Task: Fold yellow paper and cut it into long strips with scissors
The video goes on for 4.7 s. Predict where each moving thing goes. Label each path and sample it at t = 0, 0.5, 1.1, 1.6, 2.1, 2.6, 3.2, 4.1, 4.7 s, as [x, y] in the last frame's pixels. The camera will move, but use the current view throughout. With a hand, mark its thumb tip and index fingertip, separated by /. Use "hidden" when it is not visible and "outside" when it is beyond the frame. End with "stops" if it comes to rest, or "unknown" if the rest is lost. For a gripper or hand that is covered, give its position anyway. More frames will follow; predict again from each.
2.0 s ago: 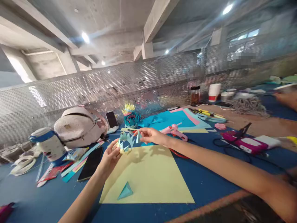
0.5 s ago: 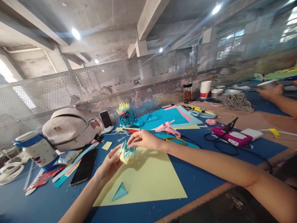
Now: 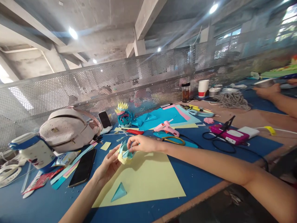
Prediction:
yellow and blue origami crown ring: [125, 154] [124, 152] [125, 153] [124, 153] [124, 152] [126, 152] [125, 163] [127, 162] [129, 158]
left hand: [119, 152]/[120, 145] [119, 151]/[120, 145] [119, 150]/[119, 146] [120, 151]/[118, 147] [119, 150]/[117, 147] [119, 151]/[119, 147] [120, 153]/[120, 149] [125, 155]/[120, 160] [123, 153]/[120, 160]
right hand: [127, 153]/[128, 150] [126, 154]/[125, 155] [126, 156]/[124, 156] [126, 160]/[125, 157] [128, 162]/[125, 156] [128, 156]/[128, 151] [127, 147]/[128, 146] [133, 159]/[126, 152] [127, 156]/[133, 156]

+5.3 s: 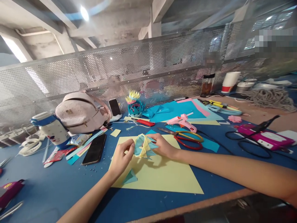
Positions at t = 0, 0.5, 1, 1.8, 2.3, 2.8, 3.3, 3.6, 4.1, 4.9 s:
yellow and blue origami crown ring: [144, 146] [146, 146] [148, 152] [138, 146] [140, 135] [140, 137] [138, 137] [140, 137] stops
left hand: [134, 143]/[129, 152] [137, 145]/[131, 153] [139, 148]/[133, 155] [127, 140]/[129, 139] [130, 135]/[128, 133] [141, 141]/[134, 129] [131, 134]/[137, 132] [136, 138]/[139, 134] [131, 134]/[138, 133] [135, 137]/[138, 134]
right hand: [142, 146]/[146, 148] [142, 146]/[148, 147] [142, 145]/[145, 146] [144, 137]/[143, 140] [145, 143]/[144, 138] [146, 138]/[146, 135] [145, 140]/[145, 139] [146, 138]/[146, 138] [147, 140]/[145, 138] [147, 136]/[148, 138]

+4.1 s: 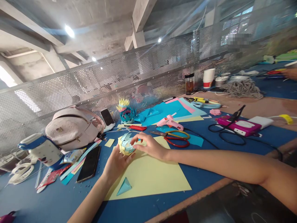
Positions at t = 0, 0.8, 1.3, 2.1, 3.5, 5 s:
yellow and blue origami crown ring: [126, 144] [127, 143] [140, 150] [141, 144] stops
left hand: [120, 143]/[127, 140] [123, 145]/[127, 141] [143, 155]/[144, 150] [144, 149]/[145, 149] [143, 151]/[144, 152] [140, 150]/[144, 148]
right hand: [133, 146]/[132, 144] [133, 143]/[134, 144] [144, 151]/[145, 151] [145, 147]/[147, 147] [145, 142]/[146, 145] [145, 144]/[147, 143]

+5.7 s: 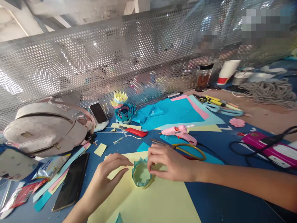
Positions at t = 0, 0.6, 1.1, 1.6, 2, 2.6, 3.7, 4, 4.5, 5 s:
yellow and blue origami crown ring: [142, 174] [141, 171] [142, 178] [141, 179] [142, 180] [144, 179] [145, 184] [150, 193] [147, 189] [150, 195]
left hand: [127, 167]/[133, 166] [136, 174]/[136, 179] [138, 183]/[142, 187] [139, 182]/[146, 183] [141, 183]/[144, 188] [137, 183]/[139, 190] [137, 192]/[138, 195] [137, 191]/[139, 196] [134, 189]/[136, 194] [136, 194]/[138, 200]
right hand: [150, 170]/[150, 171] [149, 168]/[148, 169] [147, 183]/[149, 179] [147, 185]/[149, 182] [148, 191]/[151, 189] [152, 184]/[151, 177] [154, 171]/[153, 171] [156, 176]/[158, 175] [157, 179]/[157, 181] [157, 174]/[157, 176]

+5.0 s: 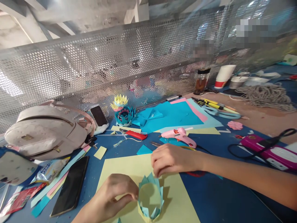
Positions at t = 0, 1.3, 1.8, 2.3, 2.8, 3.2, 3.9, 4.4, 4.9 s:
yellow and blue origami crown ring: [150, 198] [154, 209] [152, 191] [143, 179] [144, 184] [144, 186] [146, 188] [143, 182] [142, 183]
left hand: [137, 196]/[139, 202] [137, 198]/[132, 199] [136, 180]/[133, 181] [130, 176]/[131, 178] [144, 187]/[143, 178] [139, 181]/[137, 187] [143, 185]/[141, 187] [137, 179]/[139, 184] [132, 174]/[134, 179]
right hand: [157, 176]/[157, 178] [158, 182]/[146, 186] [163, 179]/[146, 185] [154, 173]/[151, 175] [146, 183]/[148, 183] [152, 172]/[145, 174] [149, 185]/[153, 184] [152, 178]/[148, 176] [154, 170]/[146, 165]

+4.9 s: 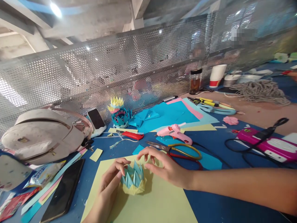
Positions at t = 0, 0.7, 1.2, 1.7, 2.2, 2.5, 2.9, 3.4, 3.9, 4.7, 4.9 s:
yellow and blue origami crown ring: [133, 178] [134, 172] [135, 173] [138, 173] [137, 175] [135, 174] [134, 175] [133, 170] [128, 185] [131, 188] [132, 184]
left hand: [122, 169]/[126, 175] [133, 177]/[137, 183] [128, 177]/[131, 170] [129, 177]/[135, 180] [130, 178]/[135, 184] [128, 173]/[131, 180] [126, 169]/[128, 177] [126, 173]/[124, 152] [128, 175]/[126, 153] [131, 181]/[128, 155] [127, 185]/[128, 156]
right hand: [145, 164]/[138, 159] [143, 166]/[138, 169] [141, 174]/[143, 174] [144, 170]/[141, 173] [141, 168]/[141, 172] [144, 165]/[138, 167] [143, 167]/[142, 168] [143, 162]/[141, 165] [144, 185]/[136, 171] [143, 190]/[142, 186] [142, 180]/[141, 178]

